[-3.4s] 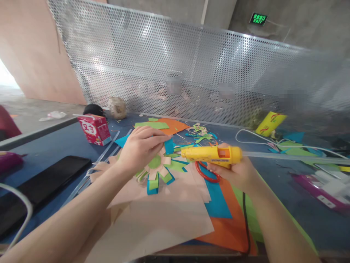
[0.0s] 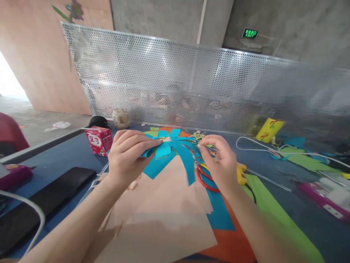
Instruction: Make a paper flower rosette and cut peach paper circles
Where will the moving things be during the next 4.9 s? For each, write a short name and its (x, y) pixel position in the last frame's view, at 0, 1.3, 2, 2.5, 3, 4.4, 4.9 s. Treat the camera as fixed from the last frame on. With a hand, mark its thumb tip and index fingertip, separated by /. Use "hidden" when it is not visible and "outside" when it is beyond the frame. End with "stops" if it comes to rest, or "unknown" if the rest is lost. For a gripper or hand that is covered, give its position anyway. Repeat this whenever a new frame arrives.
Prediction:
blue, green and peach paper rosette: (170, 146) (173, 152) (169, 149) (171, 149) (171, 152) (170, 165) (170, 165)
left hand: (159, 148)/(161, 144) (165, 157)/(171, 154) (162, 156)/(169, 154) (163, 156)/(170, 151) (162, 152)/(168, 151) unknown
right hand: (202, 146)/(200, 147) (204, 150)/(194, 141) (196, 158)/(191, 151) (196, 161)/(193, 152) (194, 159)/(192, 149) (194, 148)/(194, 146) (194, 148)/(194, 147)

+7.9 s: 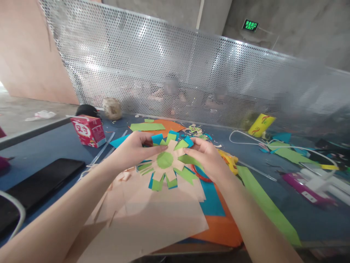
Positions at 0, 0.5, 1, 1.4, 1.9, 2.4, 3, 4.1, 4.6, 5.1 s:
blue, green and peach paper rosette: (165, 160) (163, 161) (162, 163) (163, 166) (164, 166) (167, 149) (171, 152) (171, 154) (168, 158) (168, 157)
left hand: (168, 149)/(165, 152) (167, 149)/(160, 155) (166, 150)/(162, 155) (167, 153)/(164, 157) (167, 154)/(162, 159) (155, 165)/(175, 171) (161, 173)/(184, 182) (165, 174)/(173, 173) (168, 145)/(167, 143) (168, 146)/(163, 146)
right hand: (182, 149)/(182, 144) (180, 151)/(178, 146) (178, 154)/(177, 150) (178, 156)/(178, 149) (176, 158)/(176, 150) (208, 144)/(198, 132) (183, 158)/(184, 138) (179, 162)/(185, 138) (202, 137)/(187, 141) (189, 162)/(181, 160)

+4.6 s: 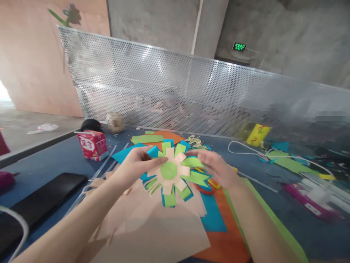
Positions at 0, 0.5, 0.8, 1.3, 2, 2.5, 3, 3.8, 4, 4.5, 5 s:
blue, green and peach paper rosette: (169, 171) (169, 169) (170, 171) (173, 173) (172, 172) (171, 171) (172, 172) (174, 172) (173, 173) (173, 172) (175, 174)
left hand: (169, 158)/(168, 156) (169, 159)/(164, 159) (172, 162)/(166, 162) (173, 163)/(167, 150) (172, 164)/(172, 150) (172, 162)/(170, 148) (174, 161)/(170, 145) (176, 159)/(164, 138) (176, 160)/(163, 132) (177, 157)/(158, 133) (178, 159)/(163, 133)
right hand: (200, 150)/(186, 153) (188, 174)/(181, 172) (179, 166)/(177, 161) (178, 164)/(181, 170) (176, 163)/(182, 174) (177, 164)/(179, 171) (178, 163)/(178, 166) (179, 161)/(179, 159) (179, 163)/(179, 161) (178, 163)/(178, 158) (179, 164)/(180, 162)

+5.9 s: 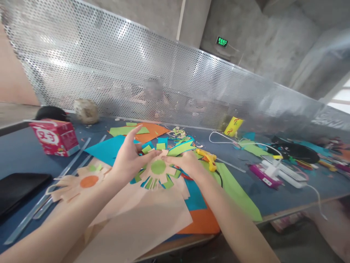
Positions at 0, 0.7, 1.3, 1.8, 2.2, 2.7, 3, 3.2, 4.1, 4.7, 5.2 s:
left hand: (163, 151)/(142, 126) (158, 152)/(148, 134) (158, 152)/(153, 138) (159, 153)/(155, 139) (160, 155)/(156, 141) (161, 154)/(159, 141) (161, 153)/(159, 142) (161, 153)/(157, 140) (162, 156)/(154, 134) (160, 156)/(161, 135) (161, 156)/(159, 128)
right hand: (163, 159)/(166, 161) (166, 154)/(164, 159) (167, 156)/(167, 156) (167, 156)/(167, 159) (163, 158)/(174, 166) (165, 158)/(173, 165) (166, 159)/(165, 160) (166, 158)/(167, 162) (162, 157)/(166, 138) (164, 152)/(169, 137) (160, 159)/(164, 140)

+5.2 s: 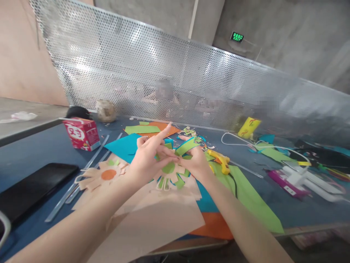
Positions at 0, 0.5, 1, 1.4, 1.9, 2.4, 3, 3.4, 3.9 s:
blue, green and peach paper rosette: (168, 167) (166, 172) (167, 172) (167, 172) (166, 176) (167, 176) (167, 177) (166, 180) (172, 183)
left hand: (174, 155)/(174, 127) (158, 133)/(151, 116) (173, 161)/(178, 139) (174, 159)/(181, 137) (168, 148)/(163, 132) (171, 150)/(163, 130) (172, 149)/(173, 150) (156, 132)/(157, 132) (161, 140)/(156, 140)
right hand: (173, 157)/(176, 139) (173, 161)/(168, 152) (173, 157)/(182, 128) (173, 158)/(177, 132) (174, 162)/(172, 139) (172, 164)/(169, 144) (174, 164)/(169, 150) (176, 167)/(183, 129) (184, 153)/(186, 151)

